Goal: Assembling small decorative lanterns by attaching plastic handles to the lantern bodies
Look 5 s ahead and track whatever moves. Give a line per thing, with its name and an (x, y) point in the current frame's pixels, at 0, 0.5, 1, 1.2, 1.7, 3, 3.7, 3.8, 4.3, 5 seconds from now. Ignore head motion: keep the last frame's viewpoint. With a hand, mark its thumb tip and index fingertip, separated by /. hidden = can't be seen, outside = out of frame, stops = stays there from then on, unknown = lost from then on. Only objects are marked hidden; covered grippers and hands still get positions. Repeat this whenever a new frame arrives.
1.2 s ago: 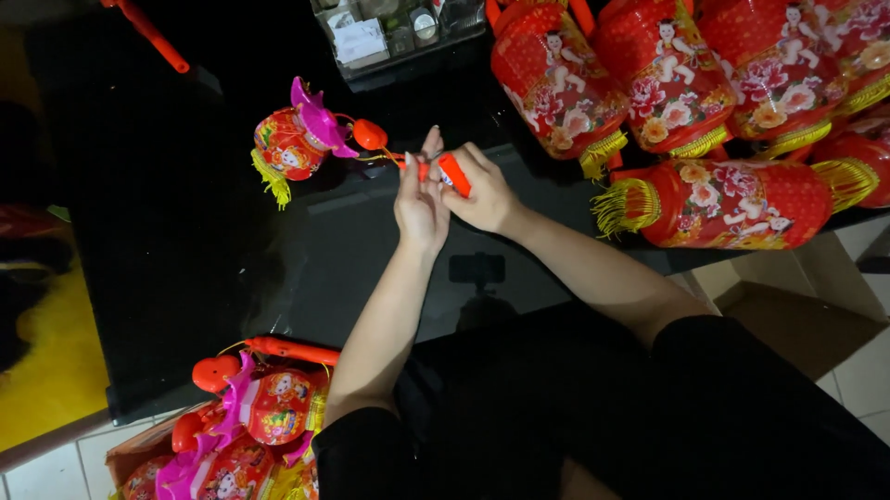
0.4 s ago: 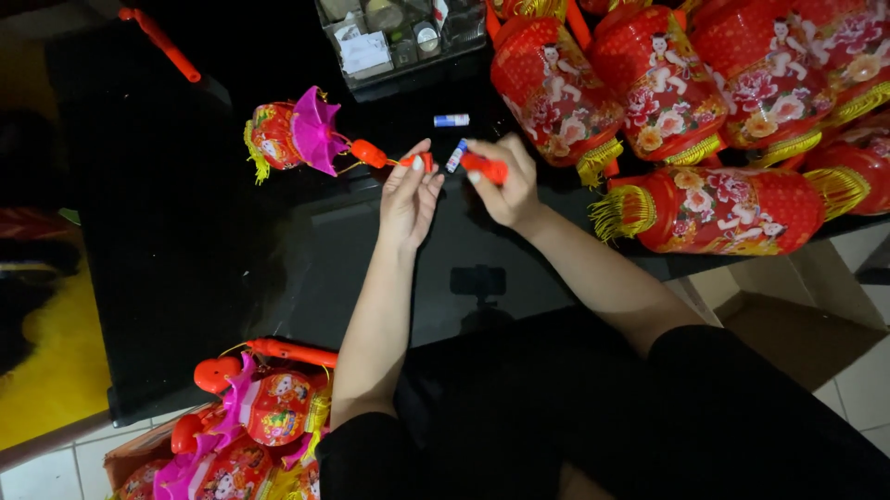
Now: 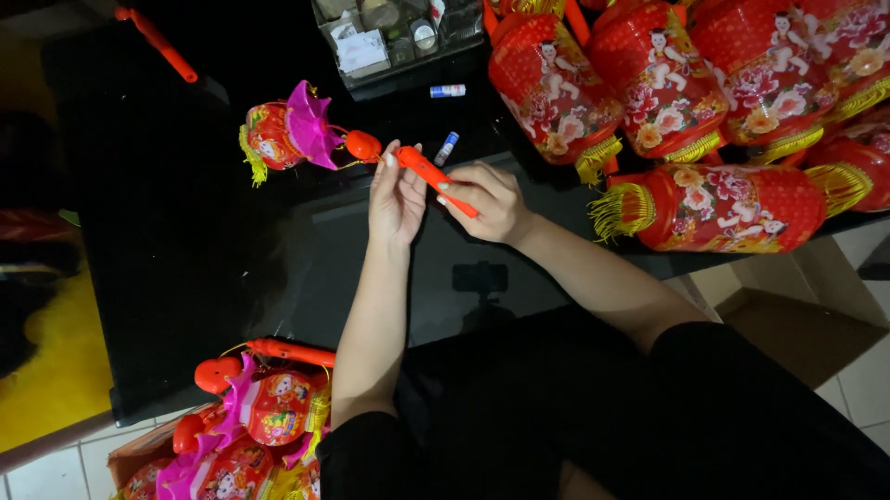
small red lantern with pink top and yellow tassel: (285, 133) (282, 134) (278, 131) (279, 133) (278, 129) (287, 128) (287, 130) (287, 129) (286, 128) (303, 129)
left hand: (393, 157)/(399, 144) (394, 157)/(389, 158) (389, 155)/(384, 151) (388, 155)/(386, 142) (394, 153)/(390, 135) (420, 160)/(410, 136) (420, 162)/(406, 139) (421, 162)/(408, 143) (422, 161)/(413, 151) (429, 163)/(415, 144)
right hand: (440, 194)/(439, 187) (453, 191)/(452, 173) (446, 192)/(448, 176) (449, 189)/(448, 181) (443, 186)/(437, 172) (442, 173)/(447, 170) (439, 189)/(441, 168) (441, 188)/(437, 177) (441, 191)/(439, 178) (442, 181)/(438, 168)

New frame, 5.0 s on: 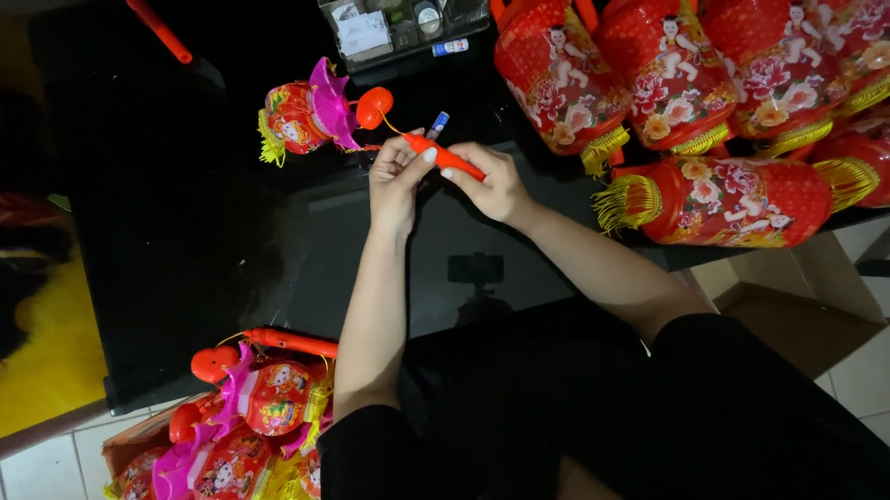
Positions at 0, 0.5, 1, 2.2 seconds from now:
small red lantern with pink top and yellow tassel: (305, 114) (304, 114) (306, 114) (330, 124)

